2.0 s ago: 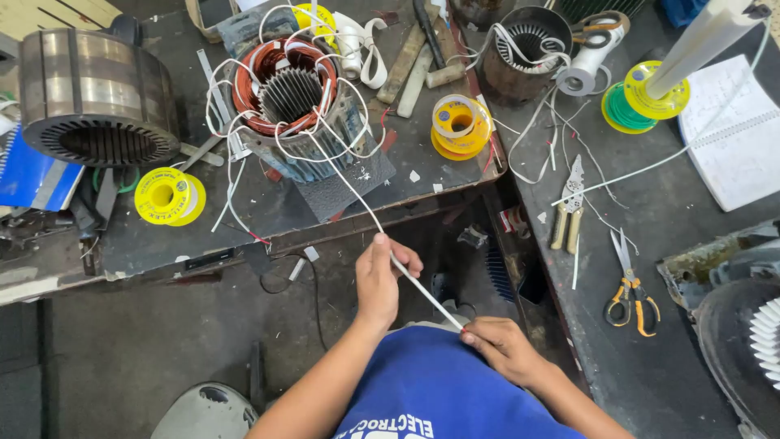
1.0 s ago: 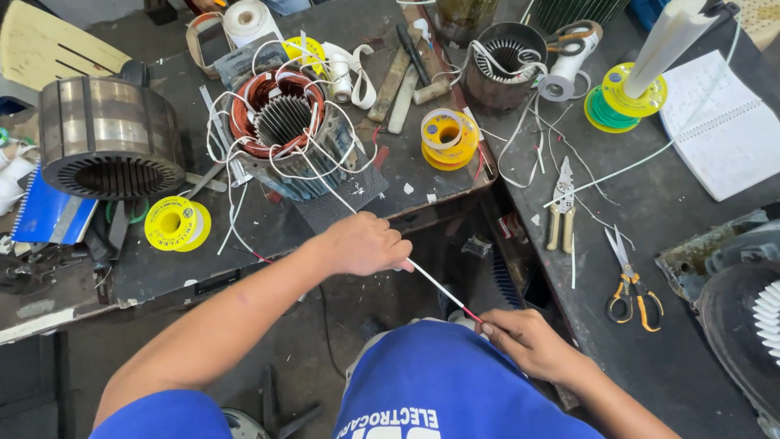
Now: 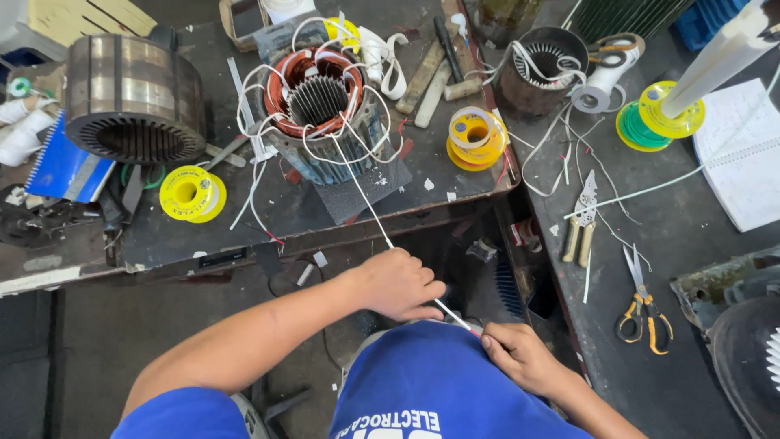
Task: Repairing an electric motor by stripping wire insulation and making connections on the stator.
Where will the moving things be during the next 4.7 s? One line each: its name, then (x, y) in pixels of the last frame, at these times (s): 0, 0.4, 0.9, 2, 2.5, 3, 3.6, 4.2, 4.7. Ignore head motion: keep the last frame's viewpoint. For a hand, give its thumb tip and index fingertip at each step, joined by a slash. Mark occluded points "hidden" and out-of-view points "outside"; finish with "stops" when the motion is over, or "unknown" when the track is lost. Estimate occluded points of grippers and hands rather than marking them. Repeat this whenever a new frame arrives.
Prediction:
white sleeved lead wire: (384, 235) (396, 225) (389, 215) (403, 223) (406, 227) (382, 221) (366, 188) stops
left hand: (443, 316)/(426, 289) (442, 291)/(428, 268) (436, 290)/(411, 263) (406, 232)/(416, 229) (414, 245)/(424, 243) (402, 270)/(408, 270) (311, 346)/(316, 351) (285, 221)/(301, 227) (302, 298)/(314, 304)
right hand: (482, 338)/(496, 354) (482, 331)/(475, 336) (484, 338)/(499, 352) (481, 346)/(466, 330) (487, 337)/(473, 331) (475, 312)/(469, 316) (398, 264)/(388, 244) (394, 230)/(398, 205) (383, 262)/(377, 261)

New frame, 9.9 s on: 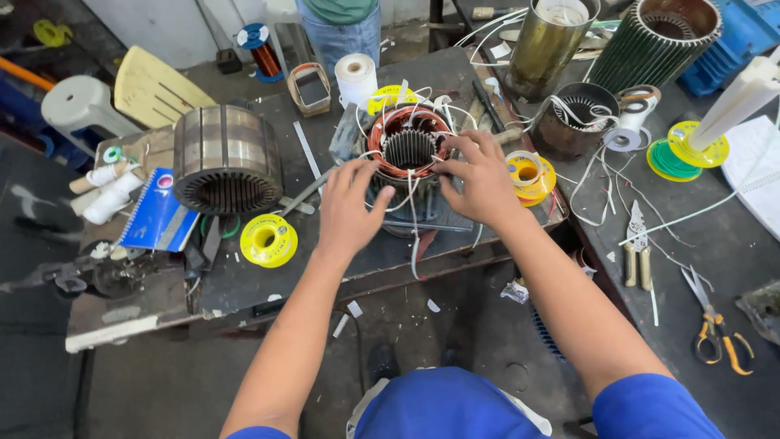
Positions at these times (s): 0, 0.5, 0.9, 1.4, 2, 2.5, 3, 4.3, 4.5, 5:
left hand: (390, 189)/(378, 163) (341, 175)/(338, 157) (343, 180)/(336, 158) (350, 193)/(344, 175) (363, 206)/(354, 188) (330, 198)/(330, 171) (336, 166)/(344, 160) (379, 227)/(380, 213) (375, 233)/(374, 215) (330, 173)/(326, 150)
right hand: (440, 180)/(439, 172) (448, 172)/(445, 164) (450, 172)/(446, 162) (454, 161)/(450, 154) (457, 151)/(454, 142) (465, 184)/(459, 159) (426, 208)/(418, 192) (398, 211)/(402, 193) (399, 211)/(402, 197) (408, 207)/(407, 196)

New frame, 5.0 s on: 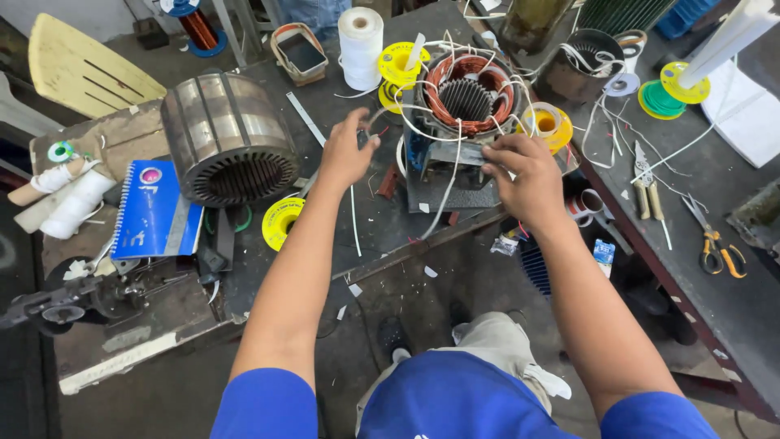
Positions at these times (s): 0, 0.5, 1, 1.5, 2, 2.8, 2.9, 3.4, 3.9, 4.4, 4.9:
left hand: (377, 139)/(368, 114) (356, 209)/(362, 208) (328, 247)/(334, 247) (316, 262)/(322, 265) (314, 264)/(304, 241) (437, 58)/(430, 49) (439, 53)/(440, 48) (428, 46)/(431, 40) (429, 51)/(425, 39) (391, 126)/(391, 124) (533, 239)/(529, 216)
right hand: (483, 164)/(484, 152) (517, 151)/(515, 137) (521, 149)/(519, 136) (517, 157)/(514, 142) (536, 195)/(539, 152) (570, 169)/(561, 161) (563, 159)/(553, 152) (538, 125)/(529, 120) (550, 117)/(544, 110) (588, 136)/(582, 131) (614, 215)/(610, 207)

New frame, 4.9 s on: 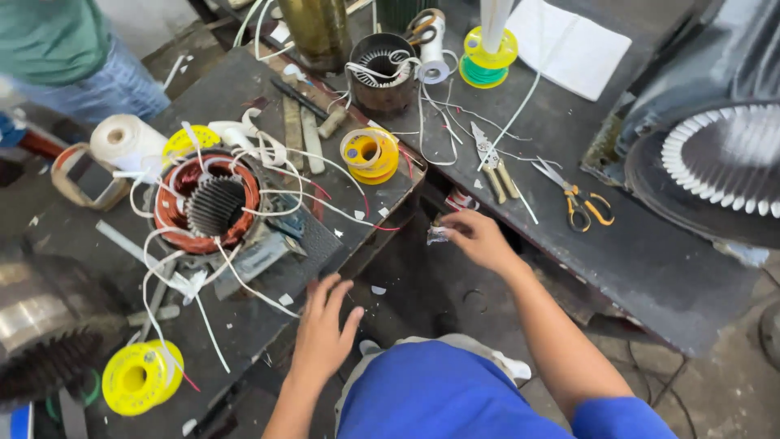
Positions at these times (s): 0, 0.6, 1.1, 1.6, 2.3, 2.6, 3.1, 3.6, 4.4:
left hand: (356, 309)/(348, 283) (355, 296)/(330, 269) (361, 331)/(356, 318) (313, 331)/(311, 322) outside outside outside outside outside
right hand: (447, 232)/(443, 222) (514, 254)/(517, 215) (498, 242)/(504, 214) (306, 314)/(293, 298) (347, 396)/(345, 398) outside outside (274, 428)/(276, 418) (288, 370)/(290, 371)

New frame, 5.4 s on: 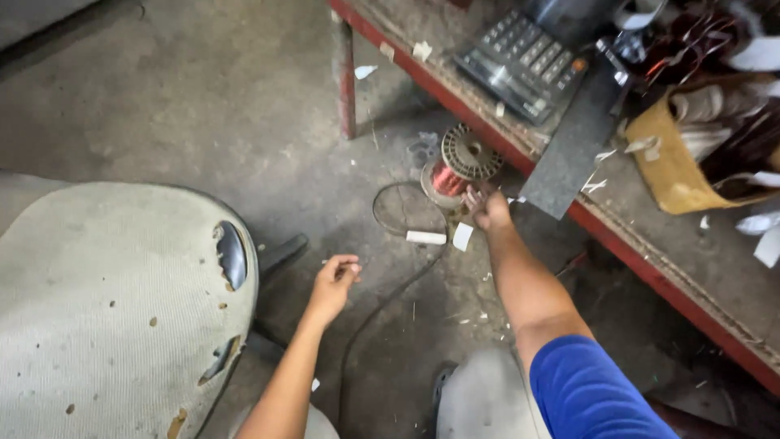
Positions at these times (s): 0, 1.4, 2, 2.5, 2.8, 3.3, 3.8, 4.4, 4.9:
large spool of copper wire: (459, 167) (416, 264) (418, 266) (453, 312) hidden hidden hidden hidden hidden
left hand: (355, 267)/(356, 259) (383, 262)/(380, 262) (387, 285)/(379, 275) outside/(386, 410) unknown
right hand: (485, 180)/(480, 179) (442, 275)/(441, 272) (448, 292)/(448, 275) (526, 430)/(553, 399) unknown

